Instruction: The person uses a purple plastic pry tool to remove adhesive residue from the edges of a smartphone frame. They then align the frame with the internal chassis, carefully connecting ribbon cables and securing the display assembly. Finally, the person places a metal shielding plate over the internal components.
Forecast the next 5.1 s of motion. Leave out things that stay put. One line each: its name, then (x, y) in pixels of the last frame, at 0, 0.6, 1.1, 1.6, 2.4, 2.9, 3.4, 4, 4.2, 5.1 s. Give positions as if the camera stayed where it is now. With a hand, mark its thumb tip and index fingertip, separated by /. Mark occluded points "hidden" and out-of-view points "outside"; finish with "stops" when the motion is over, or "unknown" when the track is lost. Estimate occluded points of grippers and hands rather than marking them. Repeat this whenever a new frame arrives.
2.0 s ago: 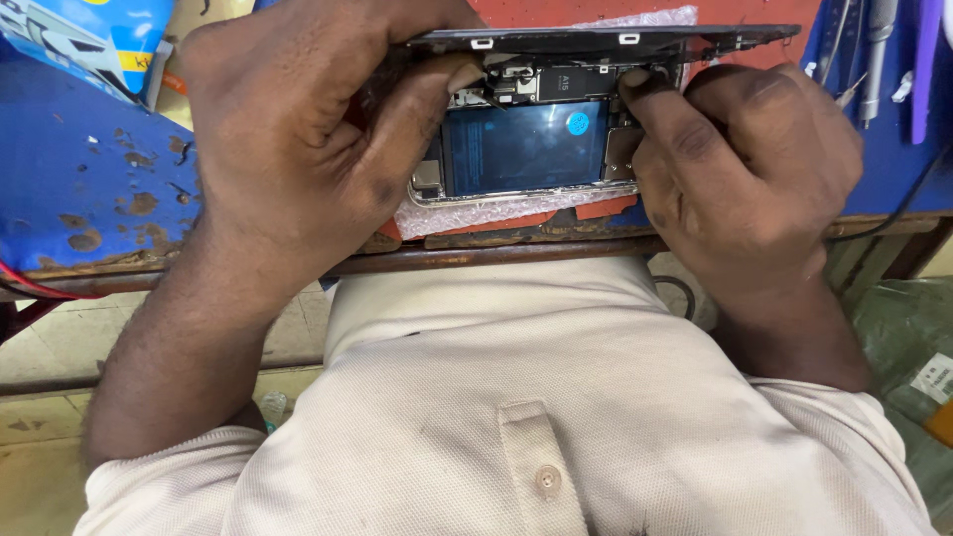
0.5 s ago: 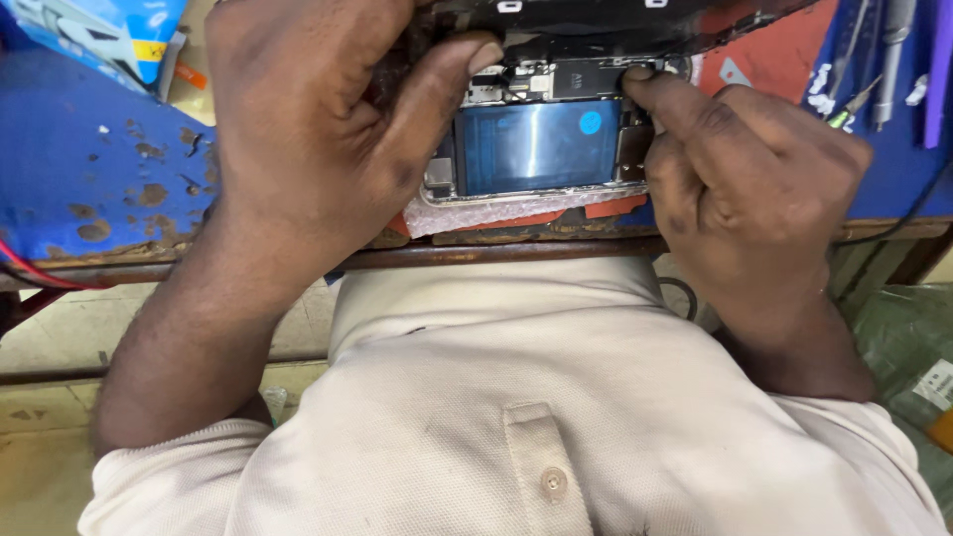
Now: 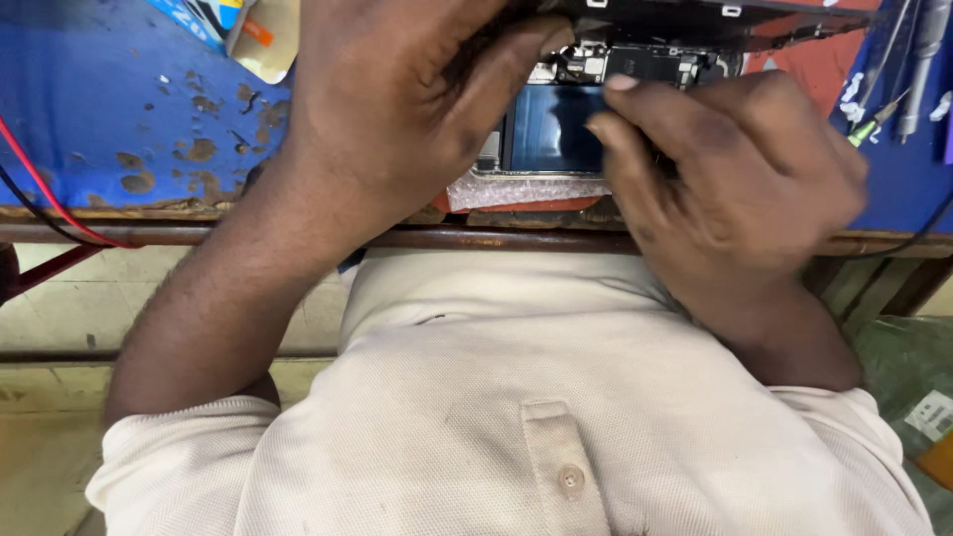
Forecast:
black phone display assembly: (677, 18) (628, 28) (627, 29) (631, 38) (627, 41) (626, 44) (629, 41) (612, 70) (604, 82) (631, 22)
left hand: (536, 41)/(543, 11) (522, 54)/(523, 25) (520, 56)/(525, 22) (514, 66)/(535, 19) (513, 71)/(546, 3) (514, 65)/(554, 4) (512, 55)/outside (507, 82)/(547, 21) (492, 77)/(544, 19) (491, 57)/outside
right hand: (626, 129)/(632, 88) (595, 109)/(586, 82) (594, 112)/(567, 83) (606, 96)/(573, 78) (601, 93)/(577, 73) (605, 135)/(581, 110) (586, 110)/(586, 88) (591, 105)/(584, 108) (601, 106)/(576, 108) (576, 121)/(549, 102)

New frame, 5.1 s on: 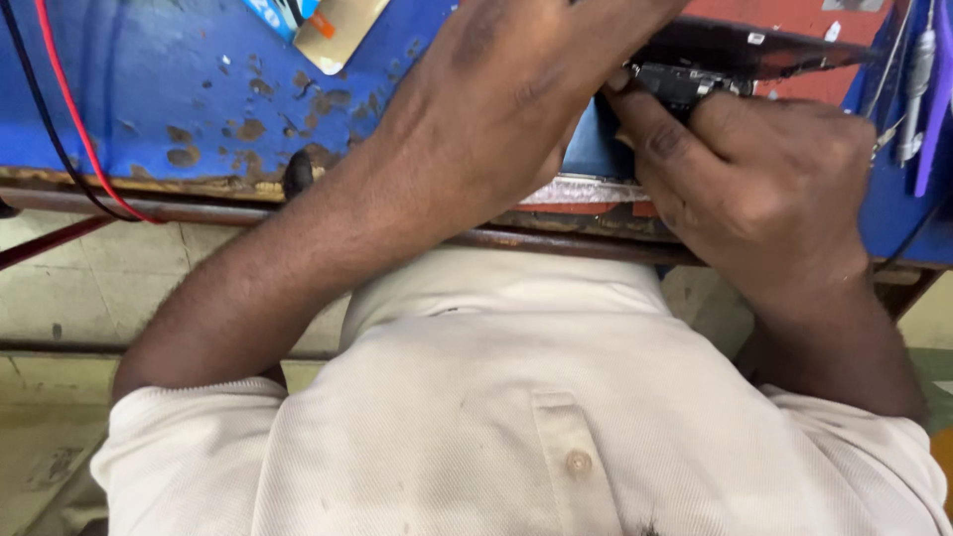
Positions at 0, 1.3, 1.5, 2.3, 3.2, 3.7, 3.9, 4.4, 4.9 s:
black phone display assembly: (703, 42) (703, 52) (701, 58) (698, 64) (701, 66) (698, 63) (696, 58) (690, 64) (686, 67)
left hand: (562, 65)/outside (564, 72)/outside (572, 75)/outside (580, 78)/(671, 6) (593, 89)/(673, 13) (569, 74)/(675, 0) (567, 75)/outside (580, 84)/(668, 4) (595, 95)/(659, 24)
right hand: (635, 129)/(614, 109) (663, 135)/(634, 100) (647, 130)/(633, 91) (659, 124)/(644, 105) (633, 125)/(634, 104) (673, 126)/(655, 101) (673, 142)/(638, 93) (641, 139)/(619, 109) (641, 135)/(629, 109)

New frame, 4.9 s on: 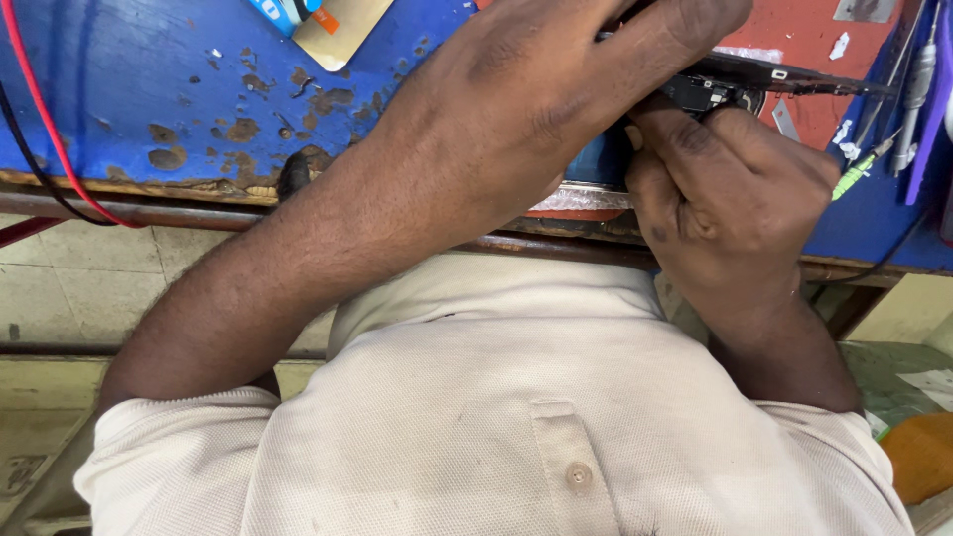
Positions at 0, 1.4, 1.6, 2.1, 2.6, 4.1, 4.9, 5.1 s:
black phone display assembly: (718, 67) (724, 69) (730, 61) (750, 73) (769, 66) (684, 122) (697, 132) (686, 128)
phone chassis with battery: (603, 152) (603, 152) (603, 152) (603, 152) (603, 152) (630, 124) (648, 127) (642, 123)
left hand: (614, 94)/(692, 20) (599, 90)/(704, 14) (598, 91)/(711, 7) (638, 97)/(652, 36) (646, 79)/(659, 29) (572, 193)/(714, 100) (580, 189)/(680, 19) (549, 192)/(661, 4)
right hand: (656, 135)/(646, 108) (655, 135)/(646, 111) (652, 134)/(655, 102) (748, 203)/(745, 171) (745, 167)/(738, 125) (663, 188)/(809, 80) (651, 196)/(858, 49) (652, 195)/(871, 58)

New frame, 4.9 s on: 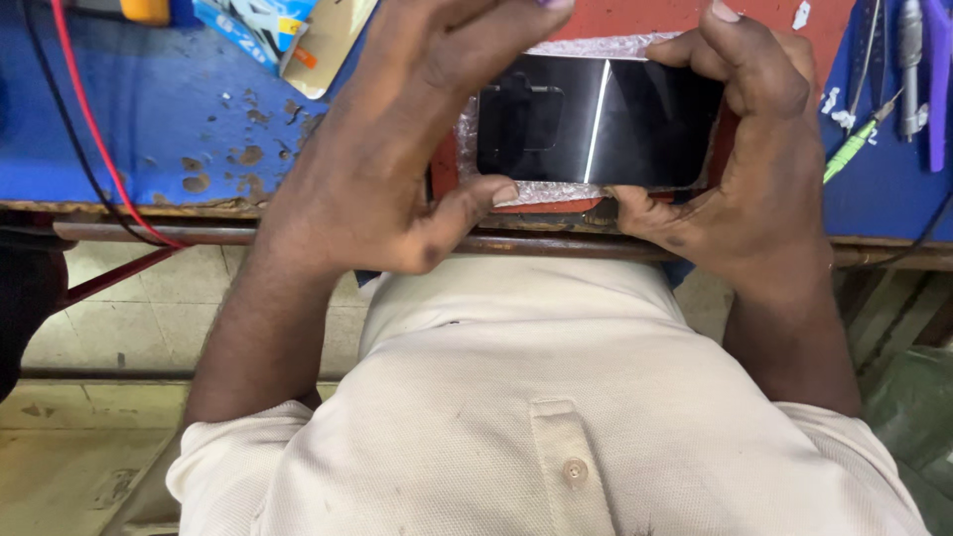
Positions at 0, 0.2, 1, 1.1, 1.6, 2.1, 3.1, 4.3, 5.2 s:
black phone display assembly: (599, 121) (594, 119) (595, 118) (590, 117) (580, 128) (590, 126) (597, 125) (627, 115) (627, 115)
left hand: (514, 182)/(513, 28) (497, 190)/(511, 20) (493, 186)/(501, 9) (488, 183)/(496, 11) (487, 183)/(499, 10) (480, 179)/(499, 6) (483, 191)/outside (375, 161)/(414, 112) (477, 101)/(458, 86)
right hand: (596, 186)/(719, 31) (598, 186)/(729, 37) (590, 176)/(736, 38) (592, 173)/(729, 37) (585, 178)/(728, 34) (582, 184)/(738, 24) (597, 180)/(760, 20) (912, 124)/(897, 106) (859, 89)/(860, 69)

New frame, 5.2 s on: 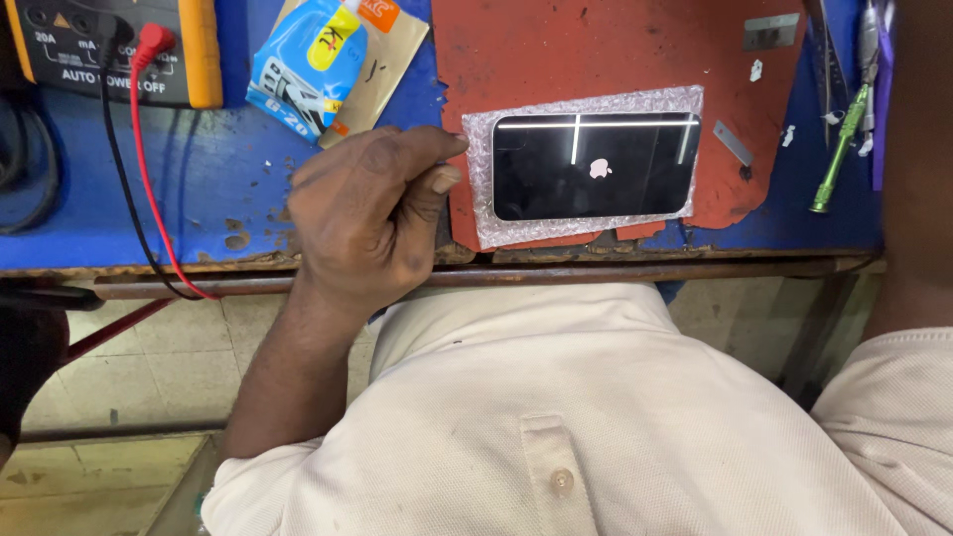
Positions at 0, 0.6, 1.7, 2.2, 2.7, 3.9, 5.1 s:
black phone display assembly: (596, 165) (596, 165) (582, 154) (593, 150) (617, 125) (653, 90) (643, 97)
small metal shielding plate: hidden (848, 166) (755, 159) (770, 158) (747, 178) hidden (647, 130)
left hand: (462, 153)/(445, 142) (532, 249)/(557, 138) (534, 227)/(574, 127) (549, 222)/(588, 114) (573, 159)/(568, 98) (581, 125)/(582, 73) (573, 137)/(576, 82)
right hand: (808, 119)/(806, 102) (849, 157)/(845, 134) (765, 180)/(782, 154) (793, 171)/(801, 160) (770, 177)/(778, 171) (629, 162)/(646, 144) (648, 182)/(644, 163)

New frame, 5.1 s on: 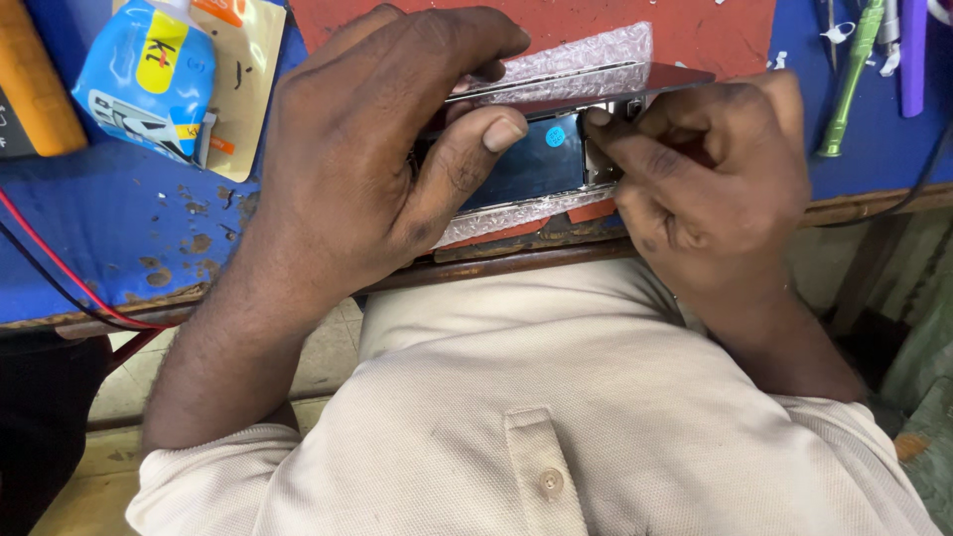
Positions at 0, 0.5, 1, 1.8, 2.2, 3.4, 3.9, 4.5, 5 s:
black phone display assembly: (554, 95) (549, 88) (550, 106) (551, 107) (547, 107) (554, 104) (552, 104) (546, 81) (512, 101)
left hand: (496, 136)/(489, 63) (501, 141)/(483, 70) (509, 152)/(479, 113) (518, 150)/(478, 112) (525, 149)/(478, 111) (500, 151)/(483, 109) (482, 144)/(491, 105) (471, 174)/(513, 145) (491, 180)/(522, 145)
right hand: (622, 157)/(612, 139) (702, 111)/(719, 97) (724, 132)/(758, 124) (602, 166)/(577, 115) (591, 168)/(581, 117) (626, 176)/(605, 126) (694, 162)/(704, 123) (677, 92)/(662, 72) (668, 67)/(655, 50)

